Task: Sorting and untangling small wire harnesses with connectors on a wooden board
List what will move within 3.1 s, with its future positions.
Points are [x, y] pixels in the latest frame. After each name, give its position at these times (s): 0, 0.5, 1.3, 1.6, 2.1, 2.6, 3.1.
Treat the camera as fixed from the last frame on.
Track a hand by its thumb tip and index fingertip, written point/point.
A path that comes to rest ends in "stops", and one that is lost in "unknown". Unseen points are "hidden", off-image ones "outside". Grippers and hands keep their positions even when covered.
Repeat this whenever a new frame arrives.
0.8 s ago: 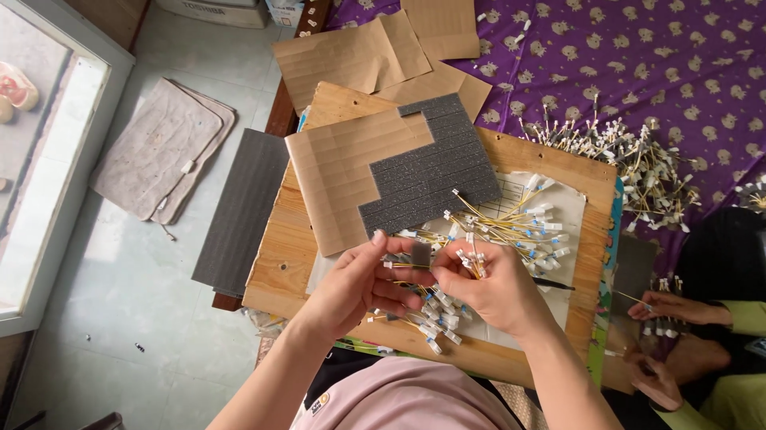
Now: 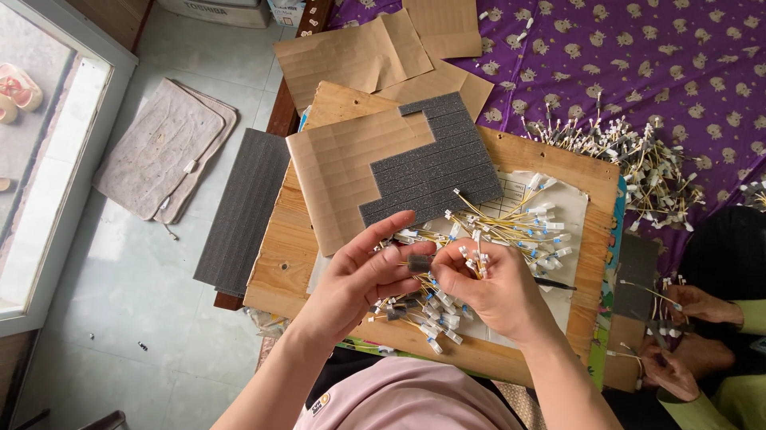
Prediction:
bunch of yellow wires with white connectors: [478, 262] [474, 257] [481, 263] [456, 260] [446, 246] [440, 253] [442, 252]
left hand: [395, 251]/[408, 216] [420, 288]/[417, 215] [405, 268]/[406, 257] [401, 246]/[407, 243] [380, 240]/[385, 241] [373, 219]/[370, 200] [372, 220]/[355, 204]
right hand: [432, 273]/[432, 273] [431, 271]/[436, 274] [444, 266]/[422, 268] [417, 265]/[410, 287] [415, 255]/[414, 244] [419, 257]/[421, 247] [417, 255]/[417, 251]

